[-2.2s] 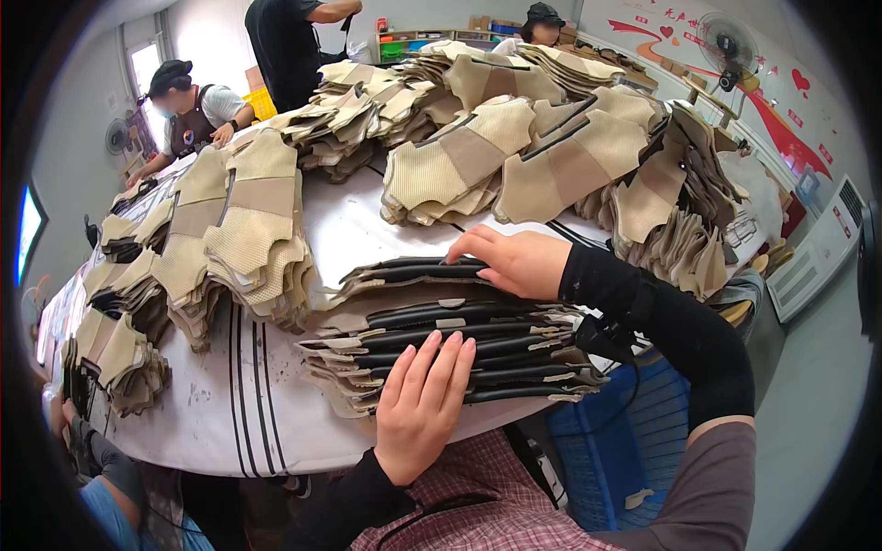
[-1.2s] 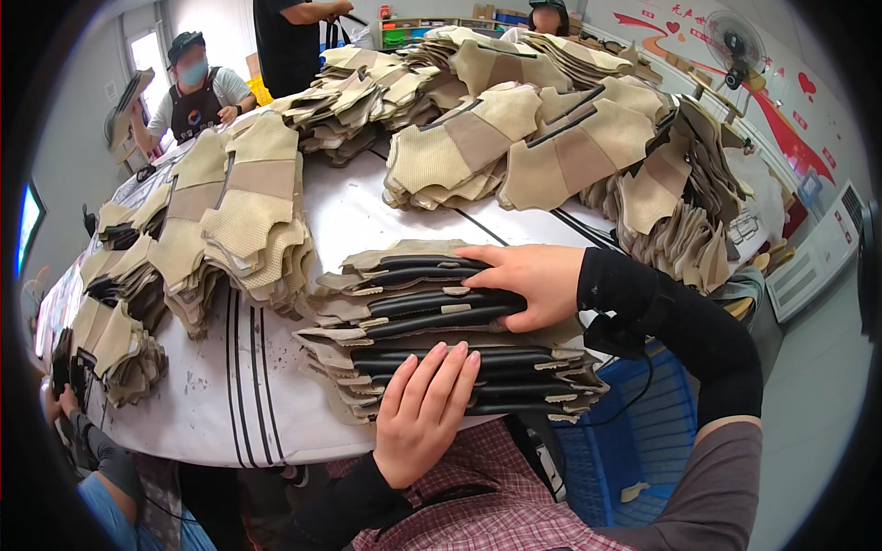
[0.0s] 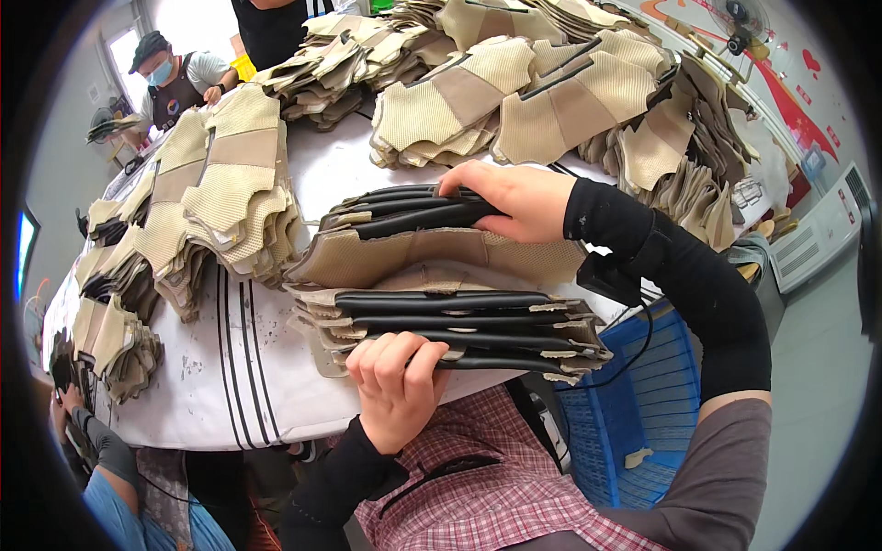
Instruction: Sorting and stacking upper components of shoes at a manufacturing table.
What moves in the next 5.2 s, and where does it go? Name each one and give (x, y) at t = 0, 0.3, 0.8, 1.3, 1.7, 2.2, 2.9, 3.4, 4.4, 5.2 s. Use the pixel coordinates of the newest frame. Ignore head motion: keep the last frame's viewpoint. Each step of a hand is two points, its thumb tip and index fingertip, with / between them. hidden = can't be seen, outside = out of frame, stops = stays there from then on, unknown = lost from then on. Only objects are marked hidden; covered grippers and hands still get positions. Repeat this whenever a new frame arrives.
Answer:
stack of beige shoe uppers with black trim: (444, 287) (447, 286) (449, 282) (461, 276) (482, 269) (481, 245) (465, 249) (449, 328) (442, 324) (437, 319)
small bunch of beige shoe uppers: (575, 107) (575, 107) (575, 107) (575, 107) (575, 107) (570, 111) (563, 83) (420, 228) (430, 235) (407, 218)
left hand: (437, 356)/(442, 336) (439, 353)/(446, 328) (426, 351)/(430, 324) (428, 345)/(432, 307) (440, 298)/(448, 183) (459, 288)/(458, 191) (463, 288)/(459, 193) (447, 363)/(456, 282) (443, 378)/(453, 291) (438, 384)/(457, 301)
right hand: (485, 226)/(450, 190) (481, 228)/(448, 193) (481, 230)/(445, 187) (488, 235)/(450, 160) (462, 227)/(450, 180) (559, 114)/(551, 82) (575, 80)/(578, 67) (455, 243)/(432, 197) (483, 242)/(458, 214) (487, 245)/(456, 234)

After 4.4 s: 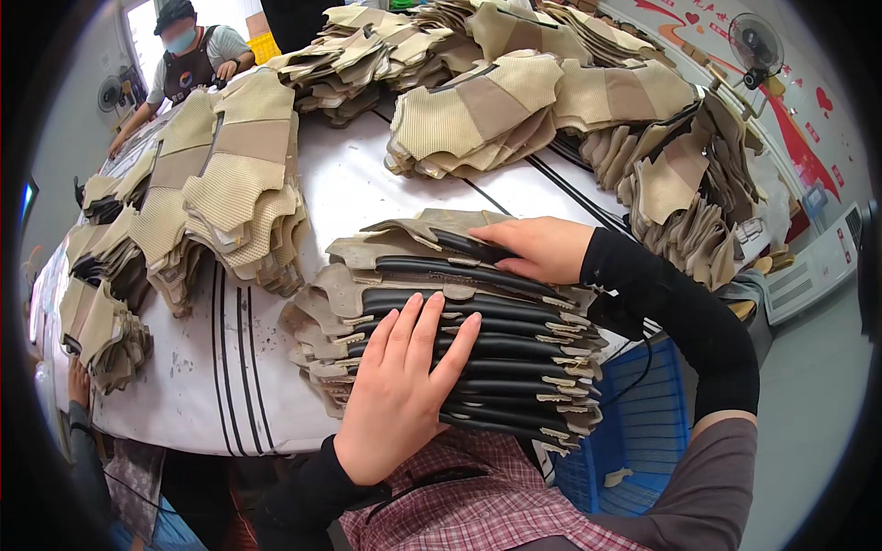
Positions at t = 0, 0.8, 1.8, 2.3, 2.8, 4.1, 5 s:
small bunch of beige shoe uppers: (448, 255) (429, 237) (431, 243) (432, 244) (437, 241) (426, 237) (416, 247)
left hand: (448, 401)/(470, 318) (443, 406)/(473, 329) (449, 404)/(471, 328) (469, 451)/(462, 341) (430, 341)/(440, 299) (415, 430)/(467, 344) (434, 438)/(471, 407)
right hand: (498, 265)/(475, 233) (505, 270)/(474, 256) (500, 315)/(472, 265) (508, 301)/(454, 251) (509, 285)/(460, 229) (506, 299)/(462, 214) (497, 328)/(451, 223)

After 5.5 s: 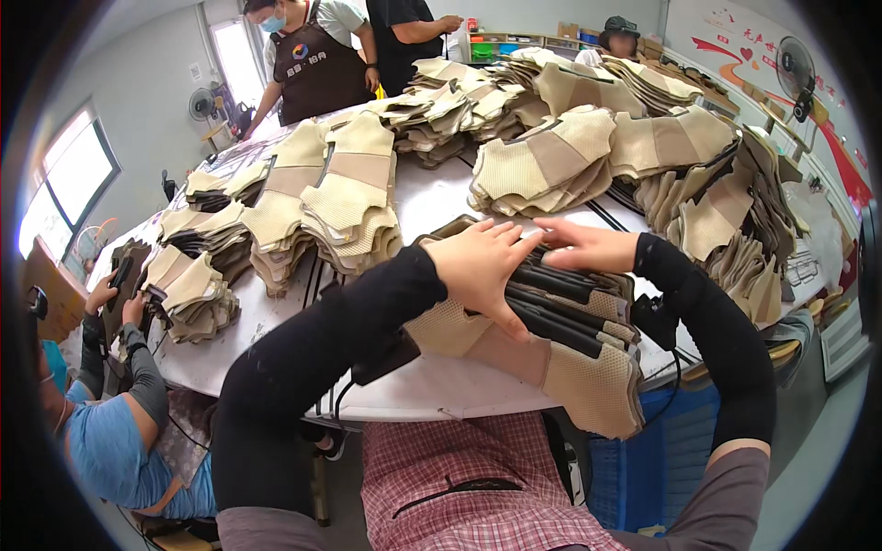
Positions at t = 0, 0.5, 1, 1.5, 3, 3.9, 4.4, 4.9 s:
stack of beige shoe uppers with black trim: (535, 310) (541, 308) (522, 308) (469, 154) (445, 191) (418, 183) stops
left hand: (513, 336)/(534, 231) (527, 314)/(541, 227) (522, 254)/(509, 255) (412, 192)/(446, 194) (380, 259)/(428, 261) (355, 193)/(355, 179) (348, 212)/(344, 187) (360, 200)/(357, 182)
right hand: (546, 263)/(537, 226) (634, 443)/(591, 438) (533, 361)/(530, 343) (488, 151)/(527, 127) (489, 195)/(487, 183) (397, 174)/(399, 153) (412, 189)/(411, 166) (404, 187)/(413, 165)

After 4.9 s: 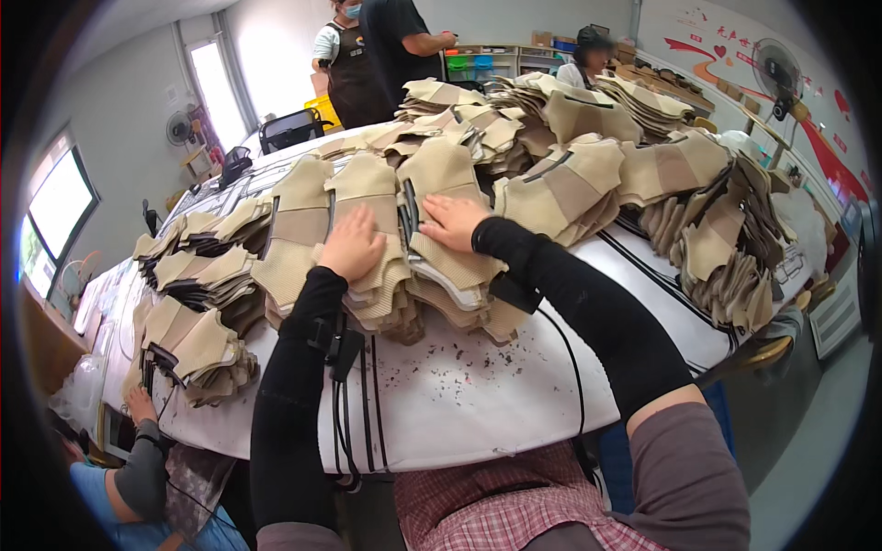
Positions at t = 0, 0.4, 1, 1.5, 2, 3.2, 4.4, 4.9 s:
stack of beige shoe uppers with black trim: (448, 227) (448, 227) (448, 227) (447, 233) (466, 225) (462, 229) (463, 217) (433, 240)
left hand: (375, 244)/(367, 223) (379, 250)/(368, 225) (393, 281)/(389, 252) (413, 290)/(437, 273) (441, 267)/(452, 256) (458, 258)/(453, 255) (452, 261)/(463, 245) (407, 287)/(431, 269)

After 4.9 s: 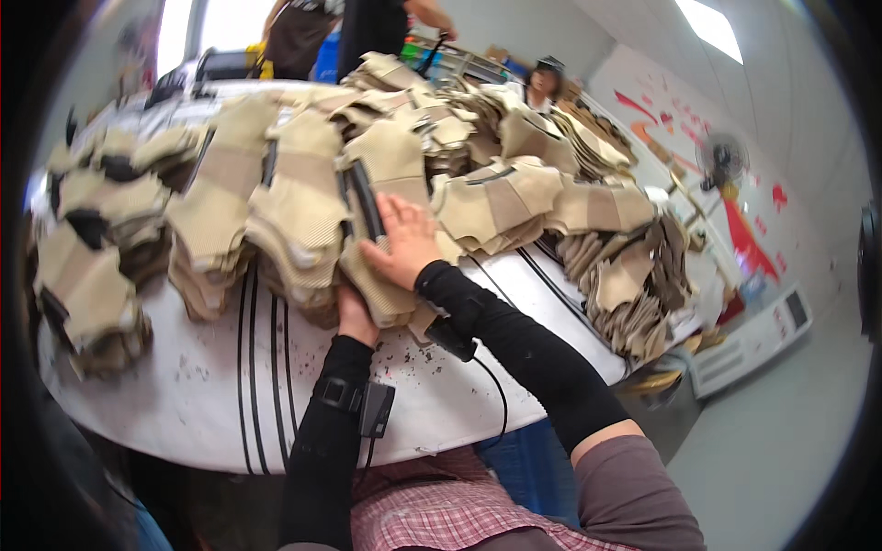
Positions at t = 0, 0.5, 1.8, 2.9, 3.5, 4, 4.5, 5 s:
stack of beige shoe uppers with black trim: (389, 220) (421, 220) stops
stack of beige mesh shoe uppers with brown band: (496, 204) (491, 202) (516, 265) (561, 319) (527, 331) (540, 343) (528, 343) (549, 337)
left hand: (337, 263)/(363, 249) (342, 389)/(341, 359) (353, 388)/(353, 368) (554, 310)/(534, 297) (499, 291)/(484, 272) (518, 324)/(482, 299) (480, 309)/(466, 286) (516, 298)/(511, 257)
right hand: (372, 235)/(388, 195) (530, 231)/(517, 243) (536, 273)/(526, 268) (549, 352)/(547, 322) (535, 332)/(526, 310) (573, 333)/(556, 314) (567, 338)/(557, 320) (561, 338)/(548, 321)

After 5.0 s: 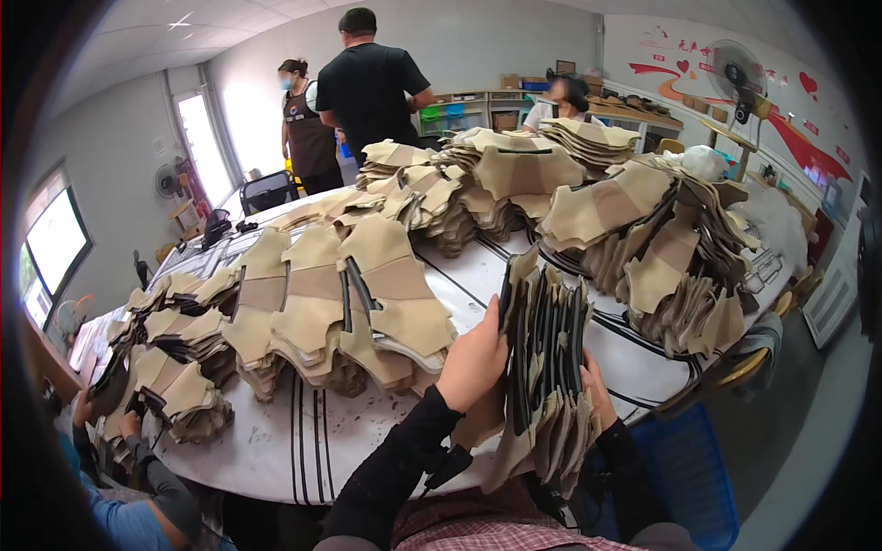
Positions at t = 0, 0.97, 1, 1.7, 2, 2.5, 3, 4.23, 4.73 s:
stack of beige mesh shoe uppers with brown band: (540, 372) (520, 373) (519, 373) (513, 372) (519, 369) (512, 366) (503, 375) (501, 364) hidden
left hand: (502, 340)/(490, 300) (507, 358)/(491, 320) (511, 360)/(503, 321) (499, 330)/(510, 300) (519, 346)/(541, 327) (540, 348)/(556, 330) (524, 353)/(531, 352) (530, 345)/(536, 342) (98, 303)/(83, 308)
right hand: (582, 364)/(574, 346) (571, 349)/(548, 325) (568, 349)/(547, 323) (596, 368)/(550, 359) (546, 425)/(568, 371) (556, 391)/(550, 352) (516, 349)/(507, 328) unknown

